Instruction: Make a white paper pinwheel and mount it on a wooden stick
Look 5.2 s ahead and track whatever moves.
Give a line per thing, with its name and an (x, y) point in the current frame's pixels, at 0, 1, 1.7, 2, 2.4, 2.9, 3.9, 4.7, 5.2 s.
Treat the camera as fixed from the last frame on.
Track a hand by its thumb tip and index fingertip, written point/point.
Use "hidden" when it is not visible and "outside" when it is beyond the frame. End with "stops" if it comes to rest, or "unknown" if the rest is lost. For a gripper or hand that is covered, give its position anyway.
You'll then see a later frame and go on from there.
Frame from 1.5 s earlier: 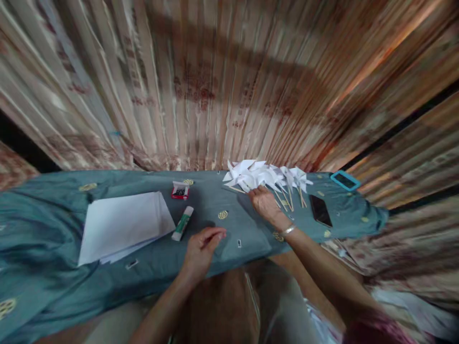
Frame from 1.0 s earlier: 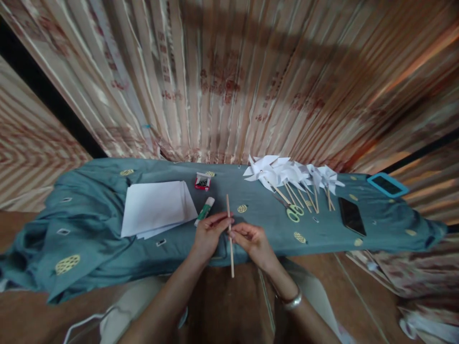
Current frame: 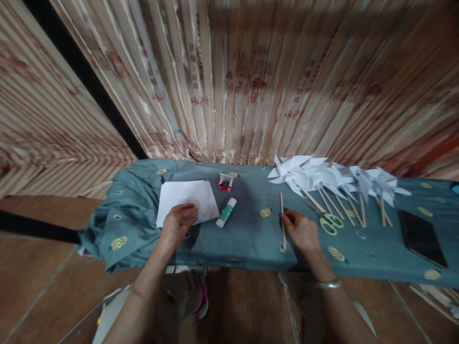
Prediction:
wooden stick: (283, 222) (284, 212) (300, 204) stops
white square paper sheet: (184, 203) (241, 214) (273, 232) (271, 231) (272, 227) (260, 225) stops
left hand: (196, 216)/(198, 212) (241, 234)/(246, 234) (276, 260)/(283, 262) (251, 247)/(257, 239) (256, 241)/(258, 239) (263, 259)/(269, 241) (257, 257)/(258, 232) (253, 253)/(252, 229) (253, 251)/(253, 232)
right hand: (283, 215)/(283, 216) (274, 217)/(268, 213) (303, 217)/(294, 207) (292, 261)/(275, 236) (287, 234)/(280, 235) (273, 219)/(267, 213) (264, 234)/(255, 222) (263, 233)/(255, 220) (263, 231)/(256, 216)

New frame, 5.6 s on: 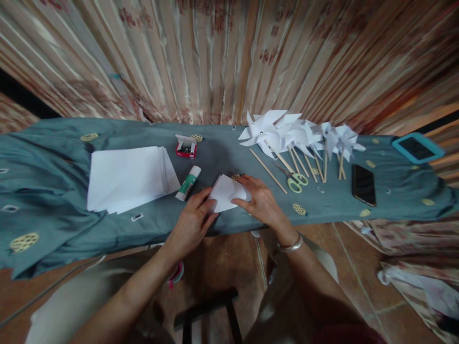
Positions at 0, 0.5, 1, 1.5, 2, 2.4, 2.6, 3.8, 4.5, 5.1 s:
white square paper sheet: (226, 194) (224, 204) (232, 204) (233, 202) (233, 200) (234, 199) (233, 198) (240, 197) (235, 197) (232, 199)
left hand: (216, 212)/(217, 202) (223, 198)/(217, 183) (230, 198)/(226, 185) (229, 199)/(228, 198) (223, 196)/(226, 189) (225, 206)/(229, 204) (224, 208)/(230, 203) (222, 212)/(227, 203) (200, 220)/(215, 216) (187, 212)/(201, 204)
right hand: (231, 199)/(234, 178) (230, 206)/(230, 187) (240, 195)/(239, 201) (240, 193)/(241, 198) (241, 189)/(240, 193) (240, 187)/(242, 188) (239, 194)/(233, 187) (233, 229)/(228, 211) (223, 240)/(221, 215) (207, 228)/(202, 223)

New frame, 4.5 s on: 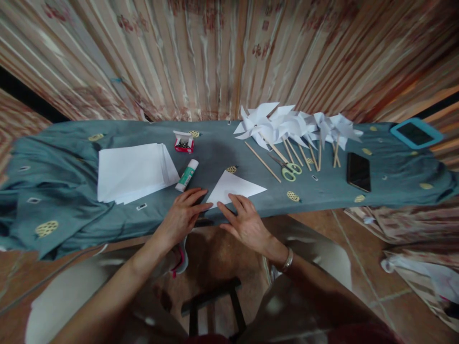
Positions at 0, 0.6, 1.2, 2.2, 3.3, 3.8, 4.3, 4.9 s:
white square paper sheet: (231, 187) (227, 189) (227, 188) (238, 197) stops
left hand: (199, 209)/(213, 205) (185, 201)/(199, 194) (198, 191)/(210, 179) (227, 195)/(230, 187) (229, 192)/(231, 184) (231, 193)/(235, 184) (231, 217)/(241, 203) (227, 215)/(242, 205)
right hand: (220, 226)/(217, 204) (205, 216)/(200, 212) (206, 215)/(203, 214) (249, 191)/(248, 192) (251, 187)/(252, 189) (251, 187)/(253, 187) (251, 187)/(253, 186) (260, 176)/(256, 179)

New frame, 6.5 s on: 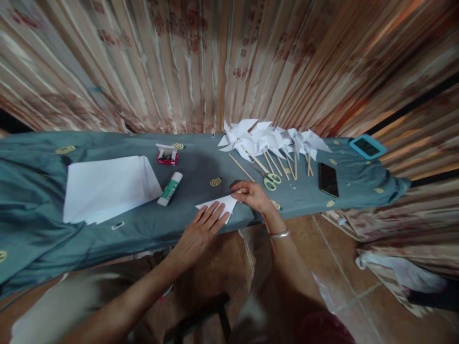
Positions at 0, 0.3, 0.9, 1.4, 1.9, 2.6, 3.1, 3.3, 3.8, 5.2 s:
white square paper sheet: (224, 204) (212, 179) (198, 176) (212, 194) (210, 200) (211, 206) (202, 198) (202, 197) (181, 182) (195, 187)
left hand: (214, 229)/(229, 215) (215, 205)/(206, 185) (192, 178)/(186, 192) (205, 193)/(197, 207) (199, 200)/(193, 214) (203, 200)/(202, 207) (192, 194)/(193, 199) (191, 193)/(191, 201) (171, 182)/(170, 189) (187, 186)/(186, 187)
right hand: (230, 196)/(232, 190) (231, 176)/(234, 175) (206, 197)/(207, 193) (200, 193)/(202, 192) (235, 168)/(233, 170) (219, 180)/(219, 184) (203, 204)/(199, 206) (201, 205)/(199, 205) (206, 214)/(206, 216) (210, 190)/(207, 190)

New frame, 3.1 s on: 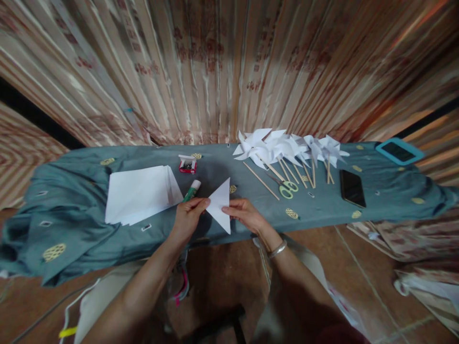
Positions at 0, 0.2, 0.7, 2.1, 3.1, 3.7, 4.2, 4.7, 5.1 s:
white square paper sheet: (220, 204) (220, 203) (201, 189) (214, 193) (233, 195) (237, 193) (230, 199) (227, 201) (226, 195)
left hand: (211, 200)/(211, 205) (210, 199)/(210, 206) (193, 189)/(192, 195) (207, 192)/(205, 193) (223, 197)/(225, 182) (215, 199)/(217, 201) (210, 212)/(217, 213) (208, 217)/(218, 217) (209, 211)/(217, 205)
right hand: (221, 210)/(217, 211) (220, 210)/(217, 211) (225, 219)/(224, 222) (228, 196)/(225, 197) (237, 192)/(242, 199) (245, 184)/(247, 192) (243, 179)/(244, 182) (216, 199)/(222, 182) (213, 192)/(221, 177)

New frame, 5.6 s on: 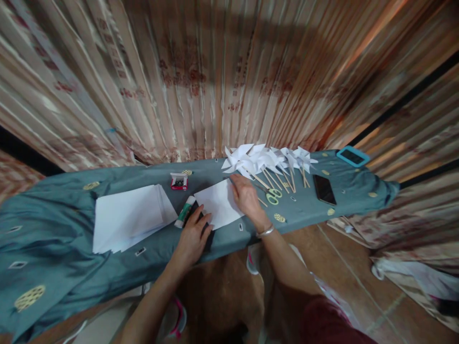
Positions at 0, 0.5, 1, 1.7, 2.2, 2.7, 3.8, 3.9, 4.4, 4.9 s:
white square paper sheet: (219, 204) (224, 204) (210, 191) (198, 187) (221, 204) (171, 182) stops
green-handled scissors: (270, 193) (270, 196) (270, 192) (234, 193) (241, 182) (233, 209) (203, 232) stops
left hand: (209, 224)/(212, 216) (215, 214)/(218, 209) (204, 201)/(182, 180) (194, 194)/(195, 188) (226, 216)/(220, 207) (166, 191)/(166, 183) stops
right hand: (234, 187)/(232, 179) (272, 200)/(272, 196) (267, 198)/(266, 194) (230, 194)/(225, 192) (235, 187)/(238, 177) (226, 209)/(219, 205) (198, 239)/(188, 235) stops

